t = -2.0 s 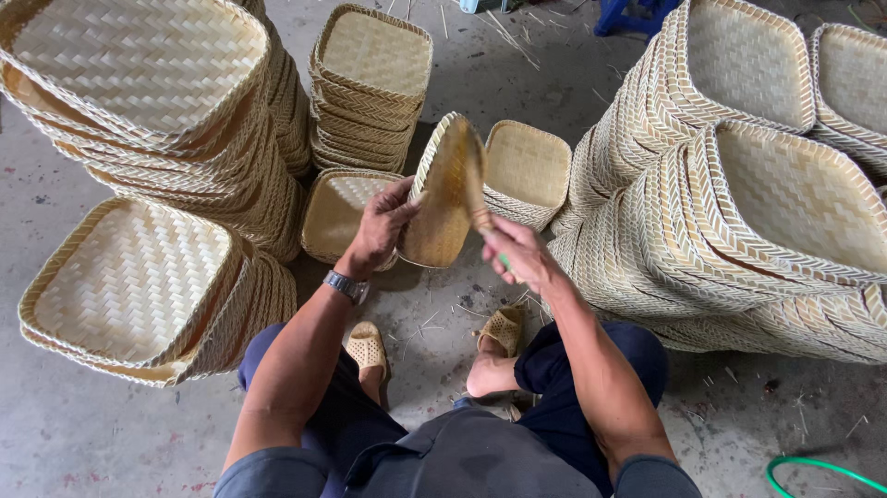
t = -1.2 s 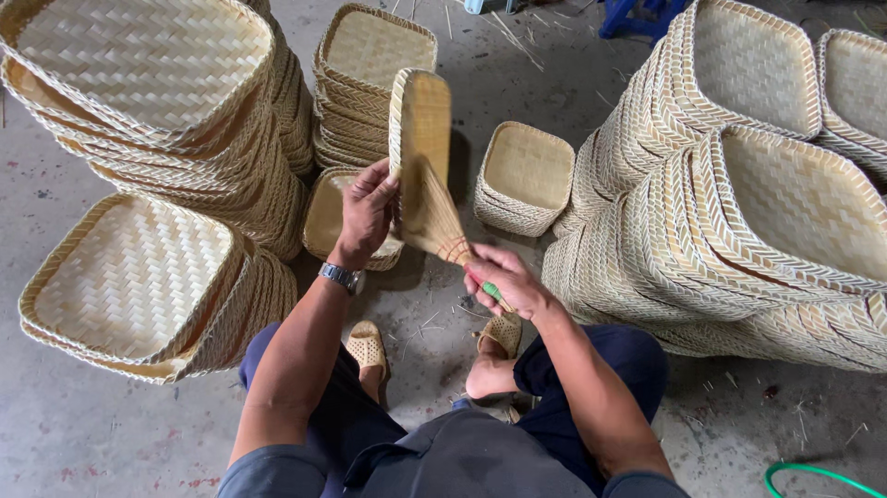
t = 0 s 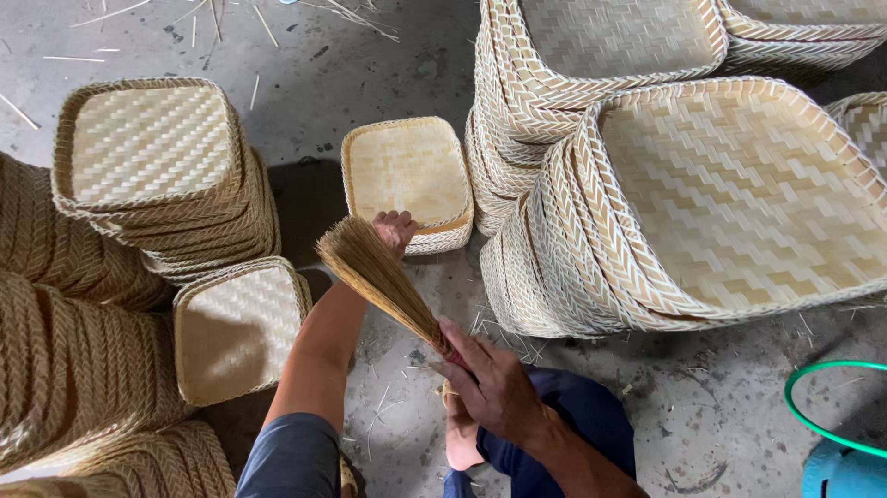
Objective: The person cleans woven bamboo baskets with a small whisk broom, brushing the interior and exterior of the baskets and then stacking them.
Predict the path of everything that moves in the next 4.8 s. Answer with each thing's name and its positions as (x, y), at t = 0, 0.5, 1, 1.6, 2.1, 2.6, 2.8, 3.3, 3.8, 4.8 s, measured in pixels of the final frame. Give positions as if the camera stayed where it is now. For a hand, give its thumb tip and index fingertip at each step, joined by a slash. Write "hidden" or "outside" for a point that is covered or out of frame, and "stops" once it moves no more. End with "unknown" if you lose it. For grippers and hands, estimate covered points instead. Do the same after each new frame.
small straw whisk broom: (395, 290) (391, 294) (401, 296) (450, 273) (451, 282) (359, 324) (236, 407) (271, 460) (416, 249) (311, 350)
small square woven bamboo basket: (147, 142) (147, 142) (145, 149) (303, 283) (361, 364) (308, 360) (315, 334) (270, 344) (333, 375) (296, 372)
left hand: (403, 230)/(406, 227) (407, 245)/(408, 220) (210, 205)/(180, 178) (344, 378)/(362, 356) (286, 385)/(204, 349) (212, 370)/(217, 351) (221, 375)/(229, 355) (180, 403)/(159, 369) (211, 379)/(215, 347) (289, 388)/(287, 371)
right hand: (439, 373)/(442, 334) (440, 366)/(443, 323) (437, 365)/(443, 322) (432, 344)/(445, 339) (441, 358)/(458, 353) (410, 365)/(419, 333) (312, 418)/(302, 403) (317, 483)/(318, 458) (409, 330)/(417, 307) (388, 369)/(367, 350)

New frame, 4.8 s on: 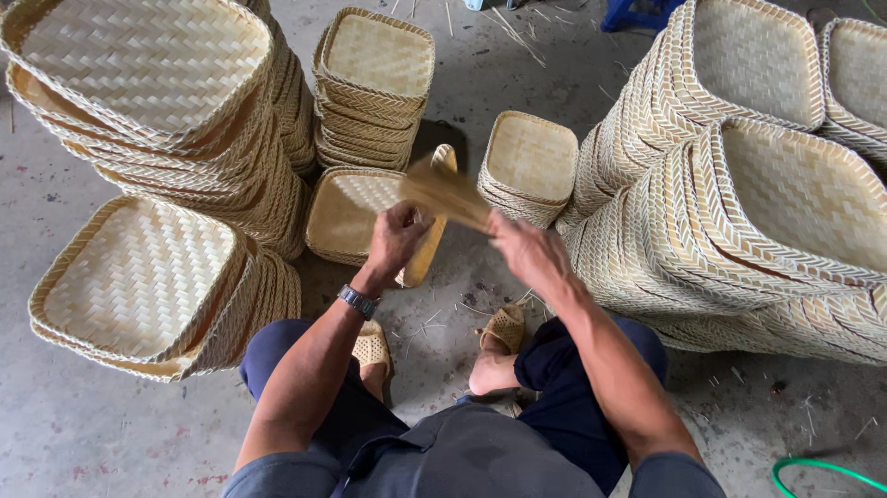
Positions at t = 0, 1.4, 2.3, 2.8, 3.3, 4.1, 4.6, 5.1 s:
small straw whisk broom: (457, 201) (507, 209) (478, 279) (480, 278) (480, 280) (481, 280) (474, 284) (500, 240)
small square woven bamboo basket: (427, 221) (407, 157) (540, 135) (532, 144) (532, 146) (529, 147) (534, 155) (534, 155)
small square woven bamboo basket: (377, 55) (377, 55) (377, 55) (377, 55) (377, 55) (377, 55) (371, 51) (371, 98)
left hand: (429, 222)/(427, 214) (414, 197)/(402, 175) (514, 181)/(520, 181) (511, 197)/(525, 185) (479, 162)/(479, 159) (482, 168)/(466, 152) (418, 99)/(415, 76) (412, 138)/(418, 130)
right hand: (503, 236)/(493, 217) (521, 262)/(515, 263) (505, 306)/(513, 304) (505, 306)/(513, 302) (504, 307)/(508, 295) (507, 306)/(513, 300) (503, 311)/(513, 308) (507, 290)/(525, 294)

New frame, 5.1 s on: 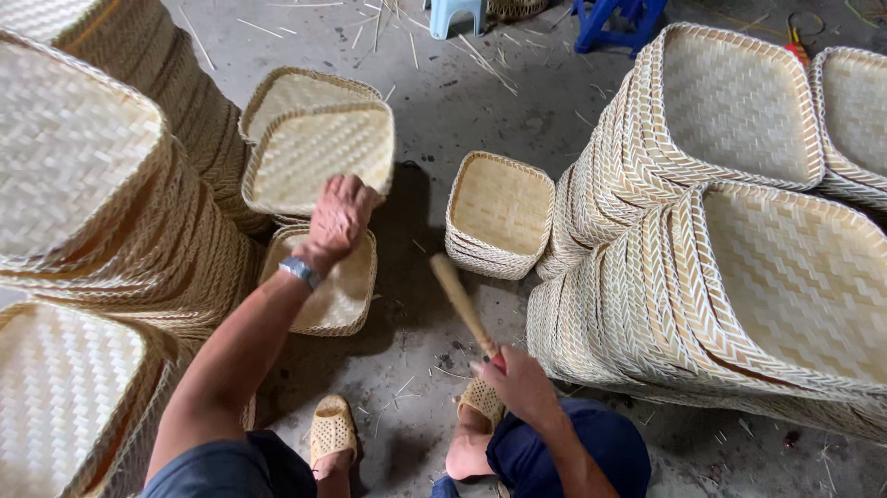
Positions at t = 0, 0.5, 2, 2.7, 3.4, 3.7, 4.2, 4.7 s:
small straw whisk broom: (467, 311) (527, 289) (432, 218) (493, 247) (494, 286) (365, 353) (365, 368) (482, 348)
small square woven bamboo basket: (319, 158) (418, 307) (376, 278) (394, 324) (361, 308) (356, 292) (318, 276) (337, 303)
left hand: (362, 204)/(369, 194) (454, 419)/(466, 398) (308, 277)/(305, 249) (376, 304)/(373, 284) (331, 306)/(339, 270) (334, 286)/(339, 258) (323, 276)/(322, 262) (340, 296)/(342, 273)
right hand: (476, 371)/(497, 372) (486, 342)/(499, 349) (446, 290)/(439, 292) (458, 329)/(480, 333) (506, 320)/(516, 313) (414, 388)/(405, 367) (396, 407)/(390, 406) (509, 384)/(509, 381)

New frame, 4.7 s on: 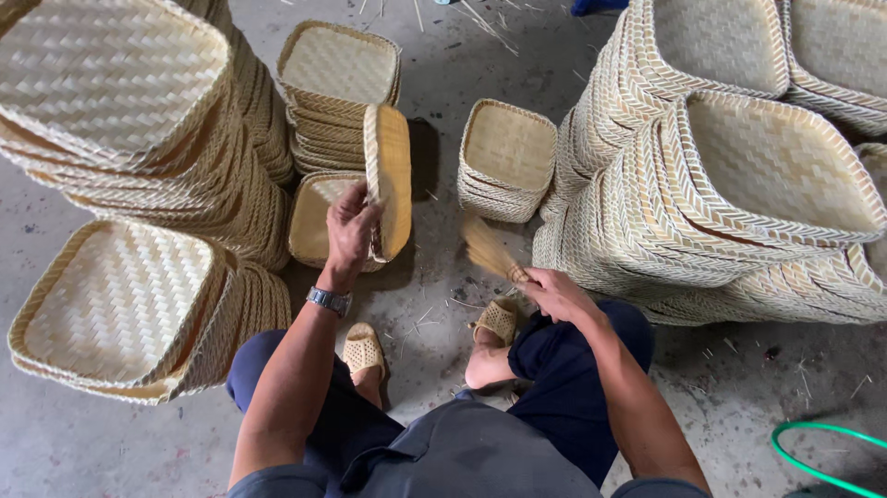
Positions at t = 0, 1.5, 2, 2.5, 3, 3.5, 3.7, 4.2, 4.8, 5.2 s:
small straw whisk broom: (498, 259) (466, 269) (464, 275) (460, 274) (544, 181) (563, 175) (558, 154) (398, 252) (479, 68) (546, 109)
small square woven bamboo basket: (389, 181) (524, 117) (518, 130) stops
small square woven bamboo basket: (340, 65) (340, 65) (340, 65) (334, 63) (420, 176) (455, 219) (446, 204) (403, 172) (419, 184) (436, 212)
left hand: (378, 201)/(379, 182) (474, 155)/(449, 133) (429, 126)/(412, 106) (367, 102)/(368, 102) (453, 265)/(458, 249) (382, 198)/(377, 167) (359, 192)/(373, 185) (336, 175)/(335, 159) (346, 179)/(353, 167) (351, 181)/(353, 167)
right hand: (522, 286)/(522, 287) (498, 296)/(495, 285) (493, 298)/(492, 286) (493, 291)/(490, 285) (519, 221)/(520, 230) (526, 232)/(536, 234) (523, 221)/(533, 228) (441, 281)/(451, 286) (496, 145)/(503, 151) (515, 184)/(528, 181)

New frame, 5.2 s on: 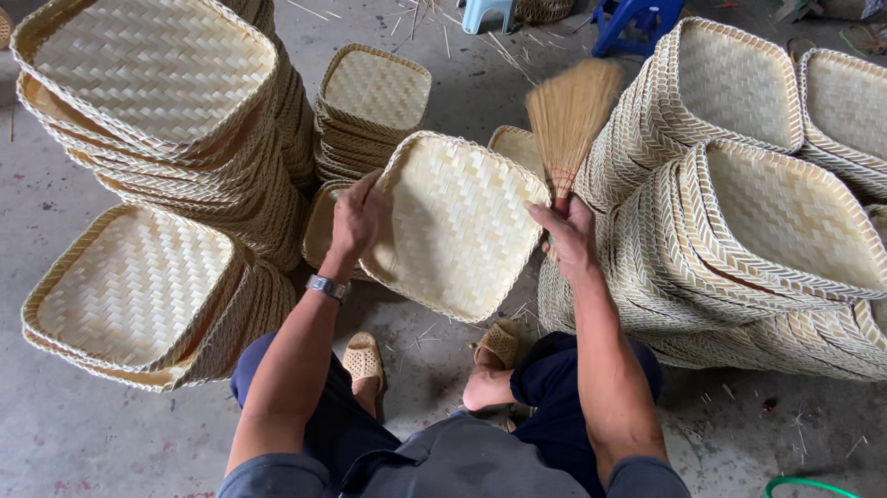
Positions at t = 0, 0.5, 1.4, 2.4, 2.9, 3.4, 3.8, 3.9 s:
small straw whisk broom: (567, 141) (442, 223) (465, 280) (490, 281) (476, 294) (469, 284) stops
small square woven bamboo basket: (452, 225) (441, 237) (414, 192) (419, 177) (489, 131) (536, 147) (532, 154) (532, 154)
left hand: (375, 188)/(378, 175) (444, 232)/(451, 224) (387, 197)/(396, 189) (396, 198)/(400, 183) (476, 192)/(487, 181) (509, 186)/(521, 184) (515, 194)/(521, 176) (509, 179)/(495, 151)
right hand: (532, 207)/(544, 206) (450, 275)/(473, 259) (499, 297)/(501, 301) (509, 313)/(509, 317) (504, 312)/(506, 308) (500, 312)/(498, 305) stops

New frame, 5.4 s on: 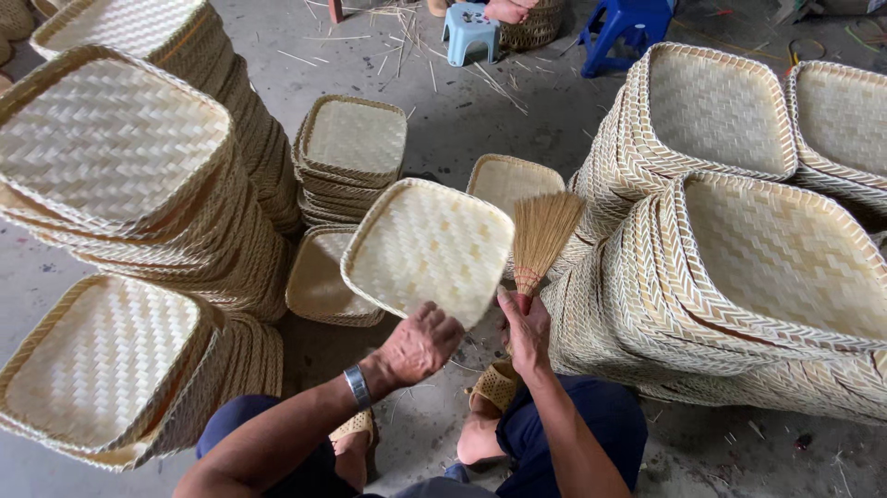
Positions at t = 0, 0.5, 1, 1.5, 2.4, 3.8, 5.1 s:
small straw whisk broom: (538, 249) (561, 244) (464, 225) (467, 214) (529, 206) (397, 284) (479, 321)
small square woven bamboo basket: (428, 253) (452, 279) (419, 254) (400, 236) (425, 284) (396, 229) (370, 232)
left hand: (439, 341)/(456, 326) (367, 266)/(354, 248) (354, 250)/(361, 239) (334, 241)/(341, 229) (352, 247)/(349, 232) (358, 262)/(360, 235) (371, 256)/(372, 245)
right hand: (501, 292)/(505, 297) (517, 306)/(527, 302) (490, 278)/(495, 258) (508, 251)/(505, 234) (497, 274)/(511, 268) (445, 318)/(428, 318) (507, 351)/(510, 356)

